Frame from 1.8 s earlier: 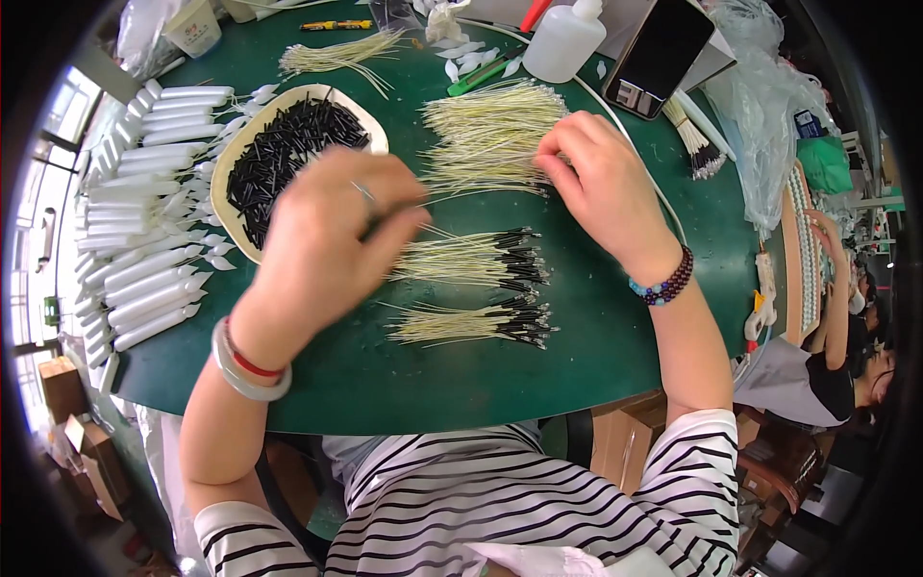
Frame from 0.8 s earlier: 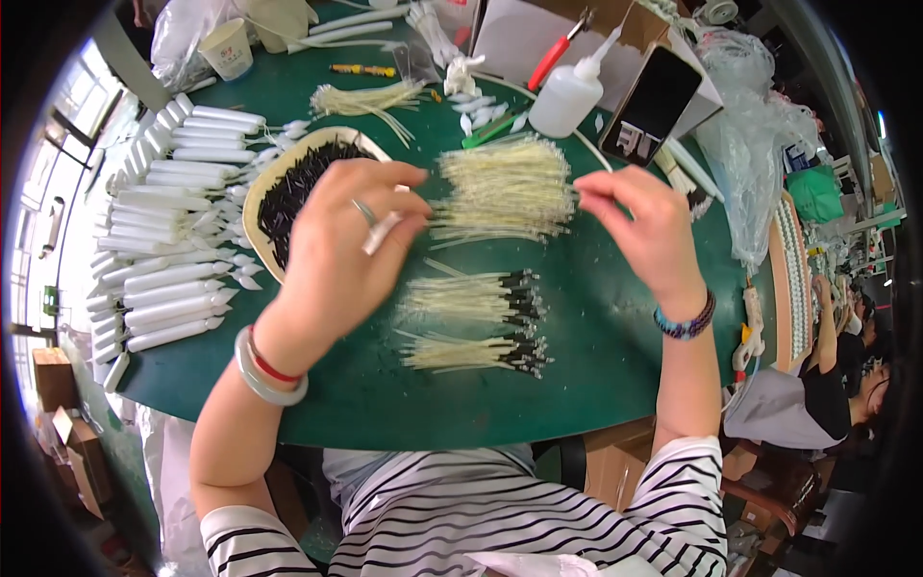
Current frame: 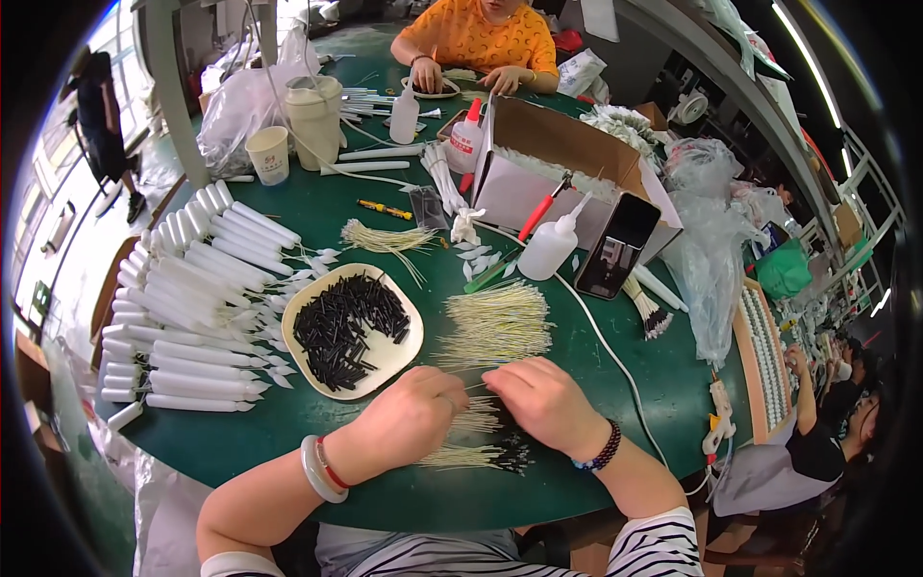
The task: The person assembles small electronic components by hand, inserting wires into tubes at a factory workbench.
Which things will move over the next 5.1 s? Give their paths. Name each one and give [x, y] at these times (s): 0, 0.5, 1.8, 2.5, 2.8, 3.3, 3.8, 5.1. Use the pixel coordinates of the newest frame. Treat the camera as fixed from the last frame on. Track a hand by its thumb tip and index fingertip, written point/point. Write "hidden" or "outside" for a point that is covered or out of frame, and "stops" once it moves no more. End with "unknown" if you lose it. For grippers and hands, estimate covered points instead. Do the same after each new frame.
small black tube: hidden [471, 380] [463, 389] [496, 386] hidden hidden hidden hidden
left hand: [452, 415]/[460, 408] [452, 385]/[462, 372] [448, 390]/[461, 381] [437, 386]/[443, 379] [440, 391]/[443, 388] [433, 380]/[430, 373] [393, 337]/[387, 330] [450, 378]/[461, 371]
right hand: [499, 393]/[491, 381] [498, 383]/[492, 376] [489, 401]/[494, 371] [498, 395]/[508, 387] [492, 403]/[502, 390] [518, 351]/[525, 347] [528, 356]/[530, 341] [536, 356]/[540, 339]

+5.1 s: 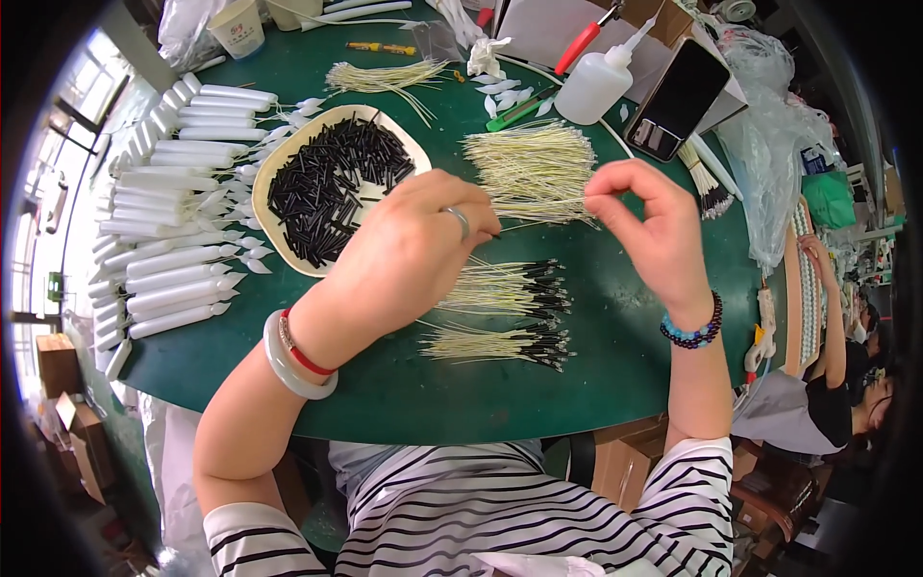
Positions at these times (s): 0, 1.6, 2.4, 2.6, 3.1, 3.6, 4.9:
thin pale yellow LED wire: [545, 219] [519, 247] [509, 257] [505, 260] hidden hidden hidden
small black tube: [496, 237] [493, 246] [532, 259] [537, 261] hidden hidden hidden
thin pale yellow LED wire: hidden hidden hidden hidden hidden [547, 202] [528, 236]
left hand: [471, 238]/[486, 228] [471, 250]/[501, 227] [467, 261]/[477, 251] [465, 264]/[473, 258] [382, 204]/[381, 188] [370, 166]/[366, 163] [457, 245]/[489, 237]
right hand: [586, 213]/[592, 192] [531, 267]/[530, 238] [528, 269]/[538, 256] [549, 262]/[558, 223] [581, 210]/[590, 206] [595, 199]/[597, 190] [547, 243]/[540, 232]

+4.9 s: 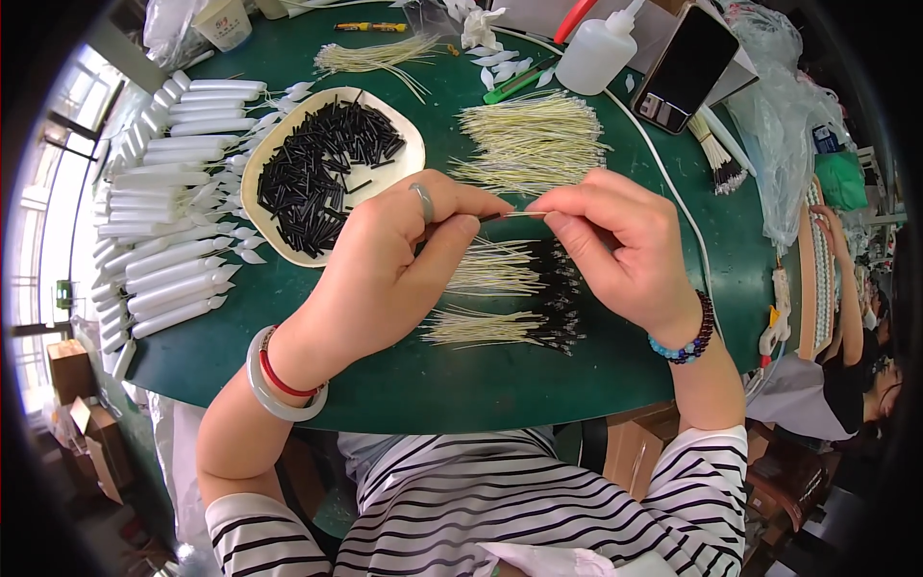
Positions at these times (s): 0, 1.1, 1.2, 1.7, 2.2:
thin pale yellow LED wire: [531, 213] [505, 224] [503, 225] [511, 232] hidden
small black tube: [493, 216] [524, 223] [526, 224] hidden hidden
left hand: [456, 225]/[490, 215] [482, 236]/[494, 213] [464, 221]/[473, 199] [474, 239]/[475, 232] [480, 262]/[483, 247]
right hand: [552, 220]/[543, 209] [515, 256]/[523, 235] [537, 236]/[545, 221] [544, 232]/[549, 225] [569, 198]/[580, 184]

